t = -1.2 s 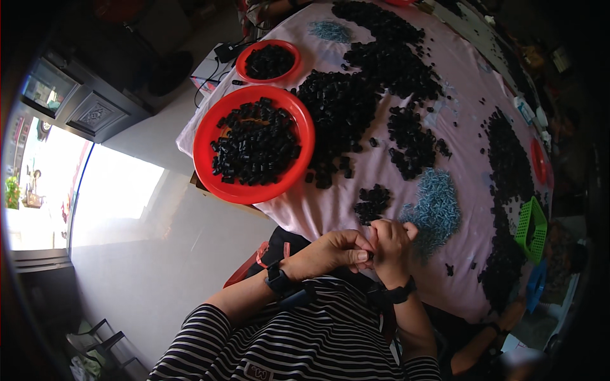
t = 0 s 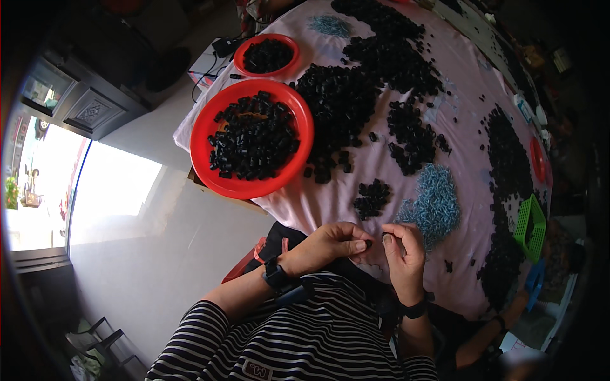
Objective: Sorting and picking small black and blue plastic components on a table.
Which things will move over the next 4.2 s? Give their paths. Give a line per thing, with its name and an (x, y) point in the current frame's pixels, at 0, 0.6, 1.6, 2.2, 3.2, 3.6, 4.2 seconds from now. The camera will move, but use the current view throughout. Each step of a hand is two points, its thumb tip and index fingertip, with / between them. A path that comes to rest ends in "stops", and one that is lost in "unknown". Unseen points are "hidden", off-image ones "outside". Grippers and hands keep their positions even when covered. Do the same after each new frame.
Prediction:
small black plastic housing: hidden hidden hidden hidden (364, 225) (376, 237) (372, 242)
left hand: (363, 244)/(371, 242) (368, 244)/(372, 242) (372, 245)/(373, 254) (361, 206)/(366, 206) (360, 215)/(366, 219) (370, 234)/(379, 233) (369, 245)/(376, 240)
right hand: (384, 239)/(388, 228) (376, 246)/(378, 233) (371, 252)/(380, 237) (379, 246)/(389, 226) (392, 245)/(394, 234) stops

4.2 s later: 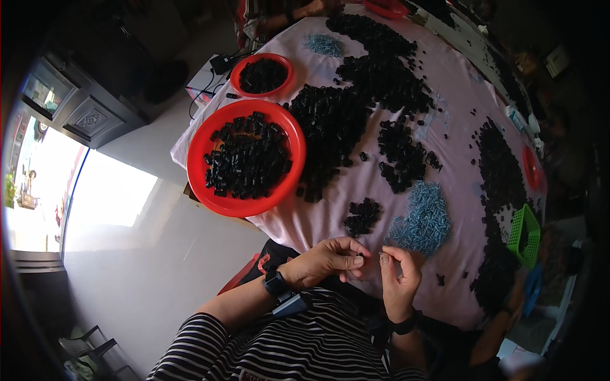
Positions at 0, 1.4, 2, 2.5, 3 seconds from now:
right hand: (384, 257)/(386, 251) (379, 249)/(382, 236) (368, 239)/(368, 232) (376, 253)/(376, 244) (371, 257)/(370, 248)

